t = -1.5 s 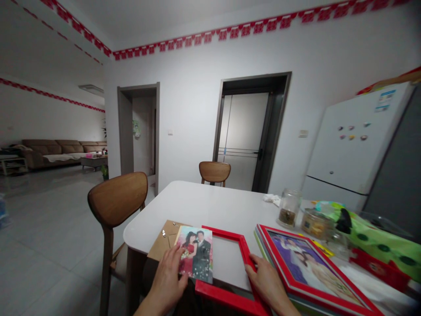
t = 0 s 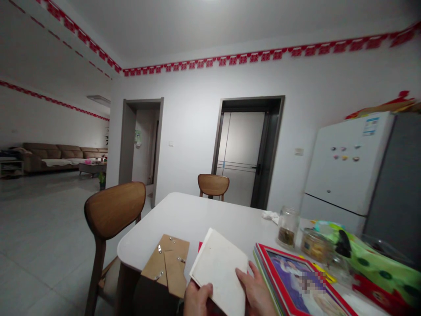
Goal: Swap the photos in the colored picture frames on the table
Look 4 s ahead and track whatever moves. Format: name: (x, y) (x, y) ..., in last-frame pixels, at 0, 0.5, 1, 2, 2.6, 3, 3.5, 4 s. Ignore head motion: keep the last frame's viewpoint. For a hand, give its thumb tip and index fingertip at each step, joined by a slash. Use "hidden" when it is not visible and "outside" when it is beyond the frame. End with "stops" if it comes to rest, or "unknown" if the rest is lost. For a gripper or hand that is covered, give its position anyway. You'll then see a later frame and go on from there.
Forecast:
brown cardboard frame backing: (167, 262) (167, 262) (167, 262) (167, 262) (173, 256) (179, 256) (225, 277) (222, 277)
wedding photo with white backing sheet: (221, 270) (224, 273) (233, 276) (223, 282) (226, 277) (226, 277) hidden hidden
left hand: (209, 277)/(205, 265) (207, 294)/(212, 274) (210, 300)/(209, 271) outside/(215, 313) (170, 274)/(180, 266) (182, 277)/(190, 268) (222, 303)/(225, 294) outside/(221, 306)
right hand: (237, 264)/(248, 258) (237, 266)/(244, 259) (246, 270)/(238, 256) (236, 275)/(238, 269) (205, 266)/(204, 258) (186, 279)/(184, 261) (247, 305)/(237, 283) (240, 307)/(230, 285)

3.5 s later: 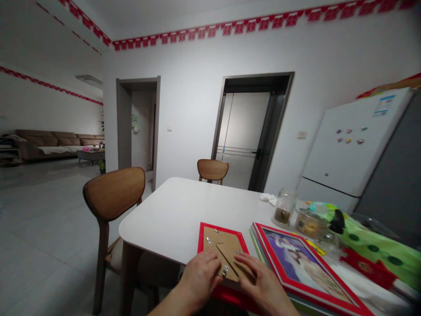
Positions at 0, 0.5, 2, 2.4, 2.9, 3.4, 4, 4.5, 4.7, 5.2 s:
brown cardboard frame backing: (222, 255) (218, 253) (214, 257) (215, 258) (217, 258) (213, 259) (213, 267) (213, 269) (217, 267) hidden
red picture frame: (226, 260) (219, 255) (215, 258) (216, 260) (217, 260) (216, 261) (216, 267) (216, 268) (218, 267) (245, 233)
left hand: (218, 275)/(222, 268) (218, 287)/(217, 278) (210, 292)/(210, 268) (209, 295)/(209, 266) (210, 295)/(210, 268) (210, 297)/(210, 269) (210, 305)/(211, 281) (207, 314)/(207, 279) outside/(221, 289) (244, 238)/(232, 226)
right hand: (242, 276)/(233, 258) (235, 278)/(227, 260) (229, 261)/(224, 253) (230, 258)/(228, 262) (233, 252)/(229, 256) (217, 248)/(213, 248) (207, 241)/(205, 243) (212, 231)/(216, 232) (218, 227)/(219, 231) (246, 247)/(235, 244)

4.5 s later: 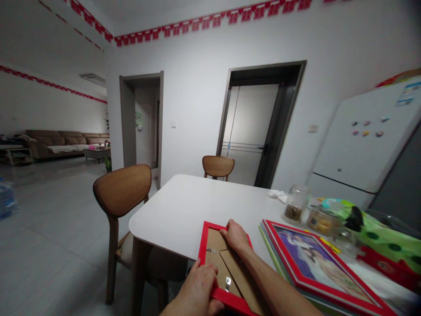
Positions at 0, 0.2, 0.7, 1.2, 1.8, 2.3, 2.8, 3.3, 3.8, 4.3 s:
red picture frame: (228, 264) (230, 264) (264, 231) (335, 253) (297, 243) (232, 206) (249, 213) (249, 213) (249, 213) (234, 205)
wedding photo with white backing sheet: hidden hidden (264, 227) (330, 251) (295, 242) (232, 205) (247, 211) (247, 211) (247, 211) (233, 205)
stack of colored picture frames: (316, 265) (316, 265) (316, 265) (316, 265) (293, 263) (231, 221) (242, 228) stops
left hand: (221, 310)/(220, 275) (231, 315)/(234, 286) (261, 236)/(247, 224) (312, 266)/(294, 243) unknown
right hand: (221, 228)/(225, 229) (228, 224)/(228, 228) (261, 245)/(248, 242) (346, 252)/(347, 258) (337, 268)/(320, 268) (248, 214)/(241, 217) (253, 194)/(258, 170) (257, 193)/(248, 202) (253, 186)/(251, 210) (230, 218)/(230, 214)

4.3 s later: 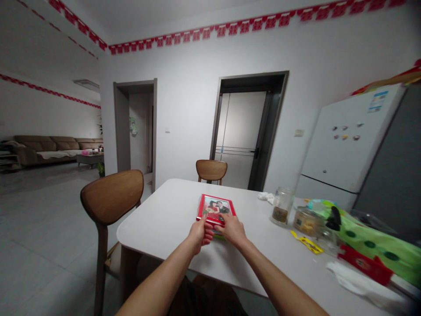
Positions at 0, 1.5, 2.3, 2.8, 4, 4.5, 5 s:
brown cardboard frame backing: hidden (220, 270) (222, 268) (214, 266) (216, 264) (218, 267) (218, 259)
red picture frame: (217, 210) (223, 273) (223, 270) (221, 268) (222, 268) (223, 270) (224, 271)
left hand: (207, 211)/(213, 228) outside/(243, 299) (201, 275)/(199, 249) (200, 272)/(199, 248) (199, 270)/(200, 250) (199, 270)/(200, 249) (205, 265)/(205, 254)
right hand: (217, 223)/(217, 218) (245, 269)/(239, 256) (241, 260)/(238, 262) (215, 255)/(213, 252) (225, 277)/(215, 263) (223, 280)/(219, 269) (228, 266)/(222, 251)

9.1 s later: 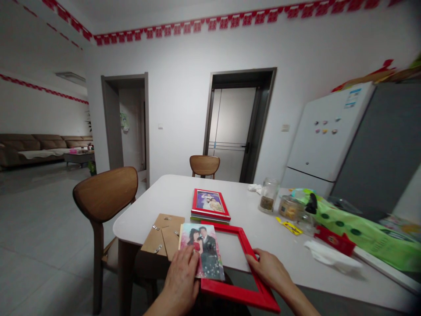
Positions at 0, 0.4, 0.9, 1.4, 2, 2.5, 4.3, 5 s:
brown cardboard frame backing: (163, 236) (163, 236) (163, 236) (163, 236) (163, 236) (163, 236) (217, 248) (214, 249)
red picture frame: (230, 261) (230, 260) (231, 267) (230, 260) (228, 259) (226, 257) (218, 251) (216, 251)
wedding photo with white backing sheet: (201, 250) (200, 241) (216, 237) (236, 255) (228, 251) (224, 253) hidden hidden
left hand: (195, 281)/(200, 253) (190, 257)/(199, 242) (210, 241)/(214, 235) (222, 293)/(214, 255) (222, 306)/(213, 257) (226, 304)/(223, 279) (227, 280)/(225, 256) (211, 294)/(210, 268)
right hand: (249, 253)/(251, 255) (249, 249)/(251, 247) (233, 238)/(226, 232) (244, 244)/(237, 233) (237, 240)/(229, 238) (234, 243)/(239, 244) (234, 267)/(226, 249) (224, 272)/(216, 266)

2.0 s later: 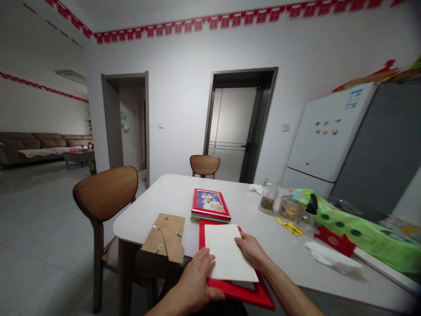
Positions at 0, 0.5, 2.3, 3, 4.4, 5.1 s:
brown cardboard frame backing: (164, 236) (164, 236) (217, 248) (214, 249) (218, 253) (218, 253)
red picture frame: (228, 259) (226, 257) (218, 251) (216, 251) (219, 254) (219, 254)
left hand: (222, 305)/(213, 257) (226, 304)/(223, 279) (227, 280)/(225, 256) (211, 294)/(210, 268) (210, 291)/(209, 258) (211, 291)/(210, 263)
right hand: (237, 240)/(229, 237) (234, 243)/(239, 244) (233, 267)/(226, 249) (224, 272)/(216, 266) (234, 247)/(233, 249) (238, 247)/(232, 249)

